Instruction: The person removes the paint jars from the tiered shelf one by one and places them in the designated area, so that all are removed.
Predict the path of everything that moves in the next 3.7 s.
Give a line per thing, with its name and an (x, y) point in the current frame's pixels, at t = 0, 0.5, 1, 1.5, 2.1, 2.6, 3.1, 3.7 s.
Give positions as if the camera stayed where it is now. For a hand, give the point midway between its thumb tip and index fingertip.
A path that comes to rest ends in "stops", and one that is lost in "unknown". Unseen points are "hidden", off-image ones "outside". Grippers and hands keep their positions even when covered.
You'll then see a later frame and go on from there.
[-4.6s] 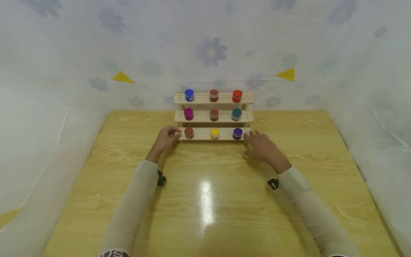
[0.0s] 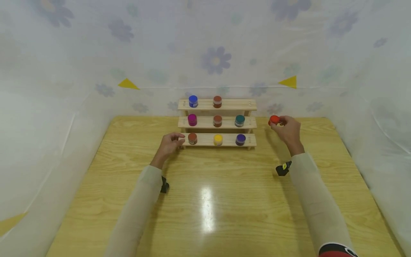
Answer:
red paint jar: (274, 121) (274, 130) (272, 133) (272, 133) (272, 133) (270, 134) (270, 134) hidden
right hand: (277, 121) (276, 131) (275, 134) (275, 134) (275, 132) (272, 119) (264, 107) (245, 98)

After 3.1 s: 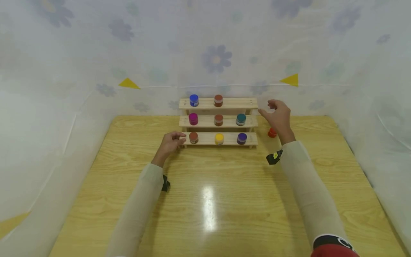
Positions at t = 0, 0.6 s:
right hand: (266, 106) (246, 97)

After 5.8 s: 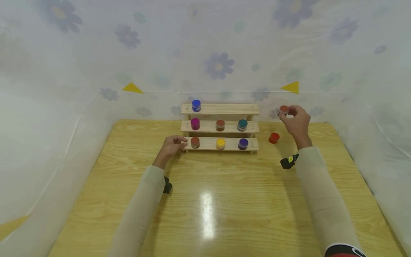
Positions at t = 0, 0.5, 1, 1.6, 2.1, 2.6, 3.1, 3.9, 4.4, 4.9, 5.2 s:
brown paint jar: (283, 111) (287, 117) (288, 127) (287, 134) (285, 136) (285, 137) (283, 137) (282, 139) (282, 139) (282, 139) hidden
right hand: (285, 111) (290, 117) (291, 126) (289, 134) (287, 137) (286, 138) (286, 137) (289, 126) (283, 118) (269, 107) (261, 104)

